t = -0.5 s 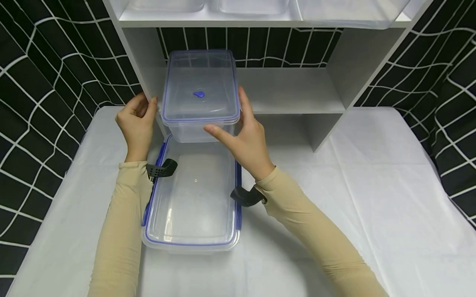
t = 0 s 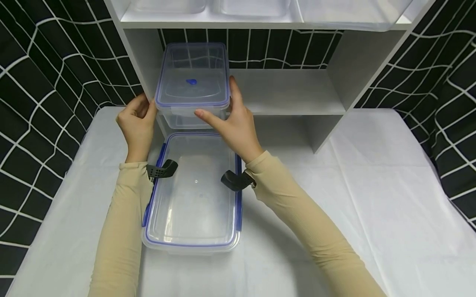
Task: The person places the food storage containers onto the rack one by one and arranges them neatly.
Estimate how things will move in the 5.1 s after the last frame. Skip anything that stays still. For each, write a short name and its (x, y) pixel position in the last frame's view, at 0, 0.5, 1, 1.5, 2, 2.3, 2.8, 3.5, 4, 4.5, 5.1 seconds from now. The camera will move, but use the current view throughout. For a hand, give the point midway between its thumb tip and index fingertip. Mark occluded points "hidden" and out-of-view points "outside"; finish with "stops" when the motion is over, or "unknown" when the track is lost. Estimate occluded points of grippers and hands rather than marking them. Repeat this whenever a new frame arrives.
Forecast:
large clear container with blue latches: (195, 190) (195, 190) (195, 190) (195, 190) (195, 190) (195, 190) (194, 187) (196, 187) (205, 189) (222, 192) (241, 192)
right hand: (228, 99) (228, 97) (249, 128) (262, 170) (251, 193) (247, 199) (246, 200) (246, 197) (255, 197) (269, 197) (285, 193)

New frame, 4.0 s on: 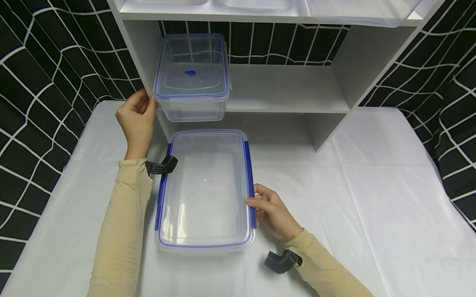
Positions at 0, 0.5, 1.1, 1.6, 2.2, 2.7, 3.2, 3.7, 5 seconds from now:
large clear container with blue latches: (206, 189) (222, 193) (242, 192) (264, 191) (304, 181) (306, 147) (308, 114) (290, 83) hidden
right hand: (256, 196) (270, 196) (286, 192) (310, 192) (357, 191) unknown

